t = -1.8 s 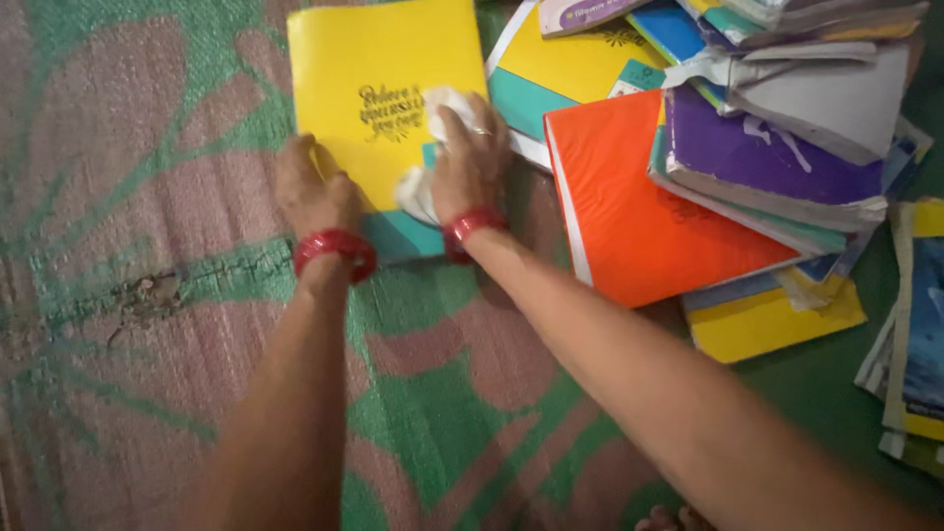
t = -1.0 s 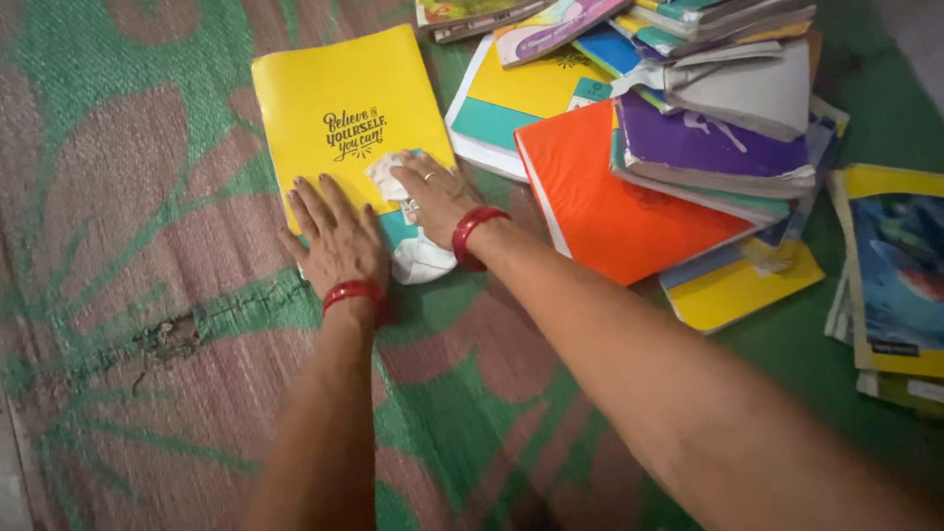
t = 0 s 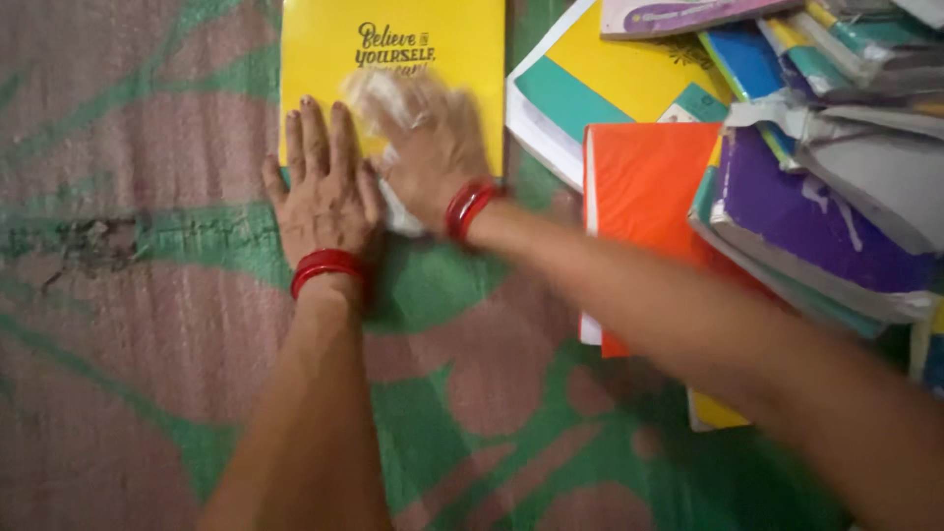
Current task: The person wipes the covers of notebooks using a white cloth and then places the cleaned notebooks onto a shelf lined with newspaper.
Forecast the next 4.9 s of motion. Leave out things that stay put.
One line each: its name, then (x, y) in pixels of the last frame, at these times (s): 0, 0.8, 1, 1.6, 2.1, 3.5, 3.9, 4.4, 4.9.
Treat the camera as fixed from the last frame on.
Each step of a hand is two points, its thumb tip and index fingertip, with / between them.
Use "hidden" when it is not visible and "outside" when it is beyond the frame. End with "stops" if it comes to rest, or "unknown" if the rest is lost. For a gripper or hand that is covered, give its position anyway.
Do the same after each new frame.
white cloth: (395, 140) (407, 195) (434, 19) outside (386, 59) (407, 4) (414, 37) (394, 180) (440, 123)
left hand: (364, 173)/(336, 110) (359, 186)/(327, 121) (354, 181)/(323, 121) (373, 181)/(314, 127) (347, 187)/(315, 125) (351, 163)/(296, 129) (355, 160)/(297, 127) (351, 152)/(297, 119) (358, 149)/(280, 116)
right hand: (381, 162)/(375, 95) (388, 163)/(360, 117) (448, 14)/outside outside (384, 96)/(356, 37) (389, 30)/outside (421, 66)/(396, 22) (397, 200)/(377, 160) (444, 164)/(431, 109)

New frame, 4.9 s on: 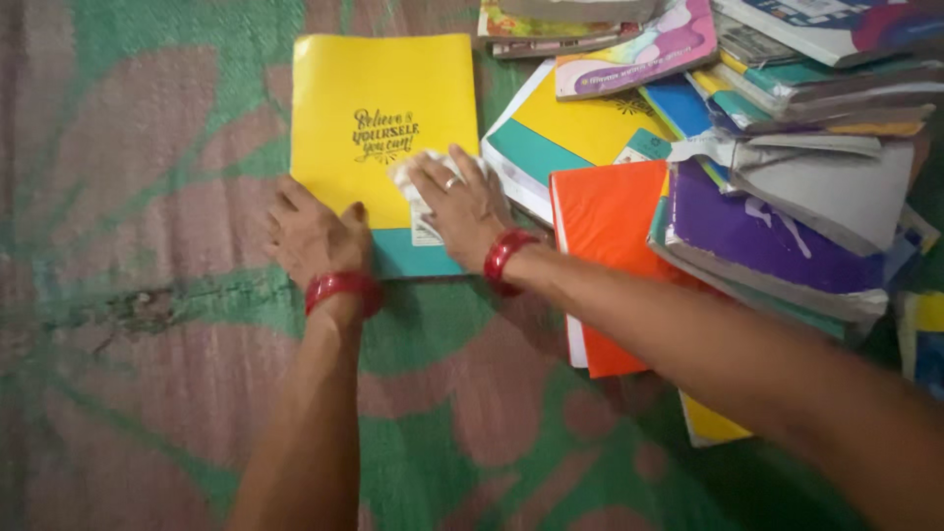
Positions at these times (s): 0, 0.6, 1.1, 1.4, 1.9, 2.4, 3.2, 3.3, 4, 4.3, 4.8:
yellow and teal notebook: (386, 152) (351, 133) (371, 214) (389, 214) (388, 201) (393, 201) stops
white cloth: (423, 184) (464, 214) (466, 166) (399, 285) (397, 191) (430, 155) (352, 275) (359, 242) (381, 201) (377, 193) (349, 249)
left hand: (356, 212)/(291, 191) (281, 158)/(266, 144) (442, 266)/(392, 248) (359, 295)/(329, 243) (353, 283)/(324, 236) (342, 285)/(287, 249) (317, 288)/(269, 258) (318, 289)/(268, 259) (331, 282)/(272, 259) stops
right hand: (429, 218)/(414, 174) (462, 192)/(446, 177) (468, 152)/(463, 126) (390, 313)/(366, 256) (395, 227)/(385, 161) (428, 183)/(427, 114) (361, 311)/(308, 264) (372, 272)/(320, 222) (377, 232)/(361, 198) (396, 230)/(365, 201) (362, 271)/(338, 259)

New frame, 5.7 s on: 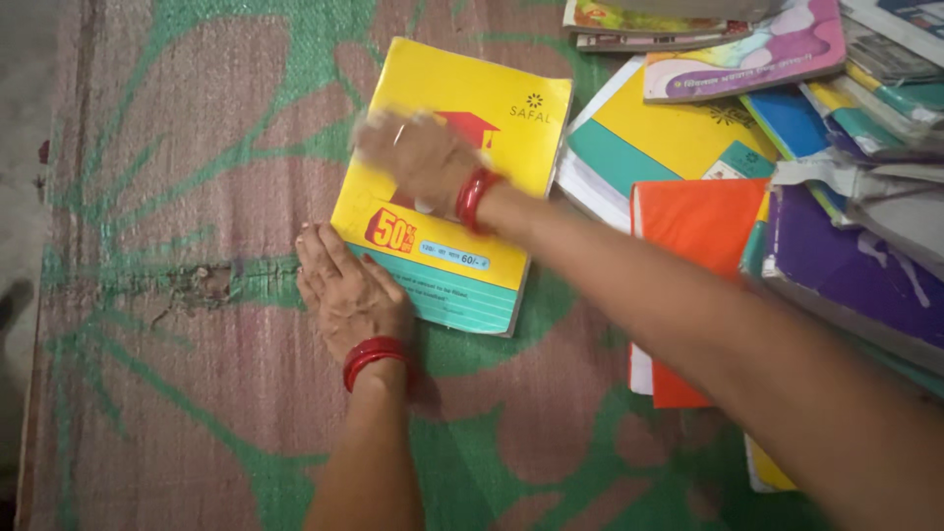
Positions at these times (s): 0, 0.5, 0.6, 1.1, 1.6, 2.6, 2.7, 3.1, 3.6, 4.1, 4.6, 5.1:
yellow and teal notebook: (451, 183) (449, 185) (448, 184) (449, 179) (455, 182) (416, 152) (415, 152) (418, 147) (411, 144) stops
white cloth: (381, 136) (415, 57) (441, 71) (465, 242) (503, 174) (459, 113) (460, 140) (424, 274) (415, 279) (447, 263) (485, 232) (447, 106)
left hand: (365, 259)/(319, 225) (364, 260)/(316, 225) (363, 259)/(316, 222) (364, 254)/(317, 217) (377, 247)/(327, 235) (398, 241)/(343, 208) (399, 241)/(342, 207) (378, 245)/(346, 211) (364, 244)/(341, 210) (371, 243)/(344, 205) (370, 241)/(343, 206) (377, 242)/(351, 205)
right hand: (394, 181)/(359, 154) (407, 64)/(409, 42) (440, 77)/(439, 53) (460, 273)/(450, 229) (500, 210)/(506, 166) (479, 113)/(469, 78) (474, 160)/(474, 116) (450, 279)/(416, 261) (422, 283)/(394, 264) (456, 258)/(426, 248) (516, 237)/(473, 206) (439, 123)/(450, 65)

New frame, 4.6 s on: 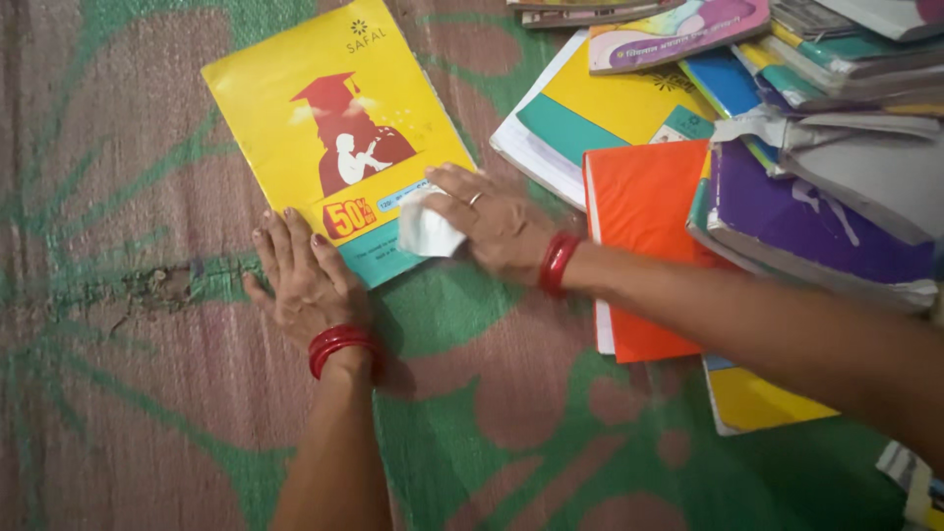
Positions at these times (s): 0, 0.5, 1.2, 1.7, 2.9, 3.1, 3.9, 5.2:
yellow and teal notebook: (350, 139) (357, 139) (358, 162) (385, 167) outside outside hidden hidden
white cloth: (429, 226) (379, 106) (413, 153) (471, 194) outside stops
left hand: (318, 244)/(290, 211) (327, 244)/(298, 210) (325, 226)/(269, 222) (276, 163)/(255, 177) outside outside unknown
right hand: (463, 229)/(419, 202) (380, 123)/(385, 66) (430, 176)/(440, 113) (476, 150)/(484, 125) outside unknown

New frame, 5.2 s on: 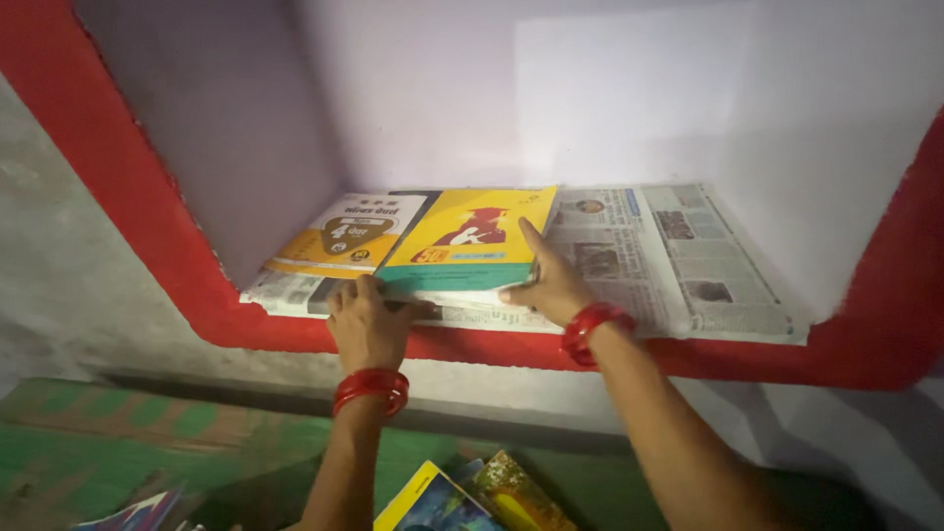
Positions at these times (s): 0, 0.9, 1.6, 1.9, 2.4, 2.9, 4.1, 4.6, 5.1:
yellow and teal notebook: (472, 236) (382, 270) (377, 322) (528, 270) stops
sea turtle notebook: (437, 509) (437, 509) (437, 509) (437, 509) (437, 509) outside (277, 455) (432, 290) (643, 193)
left hand: (430, 310)/(380, 289) (440, 312)/(394, 285) (422, 335)/(401, 282) (429, 403)/(407, 356) outside outside (282, 360)/(285, 339) (382, 256)/(364, 260) (611, 299)/(560, 228)
right hand: (502, 302)/(522, 214) (508, 297)/(506, 272) (492, 316)/(472, 295) (433, 384)/(406, 368) (477, 488)/(479, 474) (482, 521)/(495, 503) (344, 346)/(401, 237) (511, 295)/(517, 267) (700, 220)/(720, 187)

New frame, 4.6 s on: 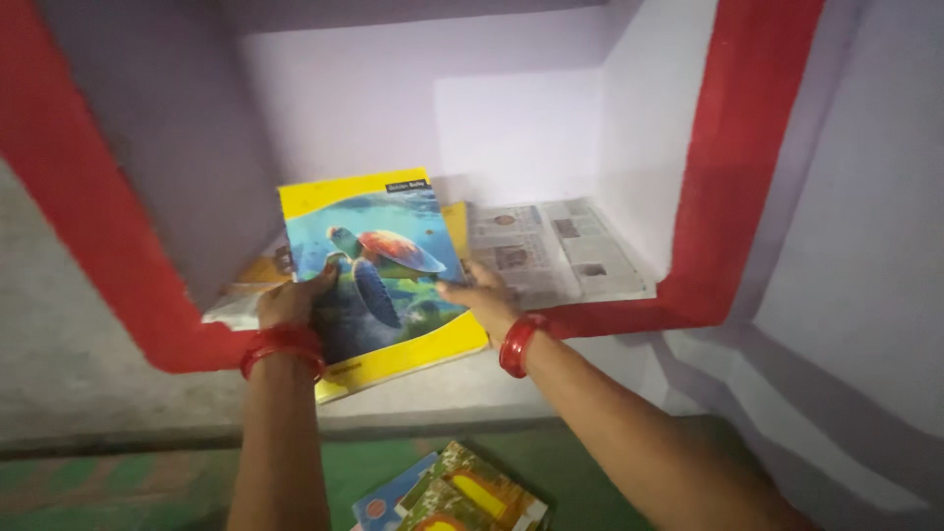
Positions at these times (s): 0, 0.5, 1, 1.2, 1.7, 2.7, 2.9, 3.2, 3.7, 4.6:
sea turtle notebook: (381, 280) (525, 204) (530, 238) (529, 236) (519, 232) stops
green notebook with yellow arch: (440, 518) (440, 518) (440, 518) (440, 518) (440, 518) (440, 518) (440, 518) (440, 518) (438, 519) (377, 477)
left hand: (333, 266)/(316, 273) (512, 283)/(471, 237) (484, 283)/(480, 270) (489, 281)/(481, 276) (487, 291)/(482, 280) (444, 314)/(436, 283) (422, 343)/(414, 314) (418, 431)/(411, 422) (417, 522)/(400, 494) (346, 489)/(352, 474)
right hand: (439, 286)/(442, 267) (570, 225)/(581, 201) (553, 273)/(561, 226) (561, 287)/(551, 235) (556, 274)/(553, 249) (452, 312)/(441, 284) (430, 337)/(420, 317) (416, 433)/(407, 421) (447, 515)/(454, 474) (374, 446)/(379, 432)

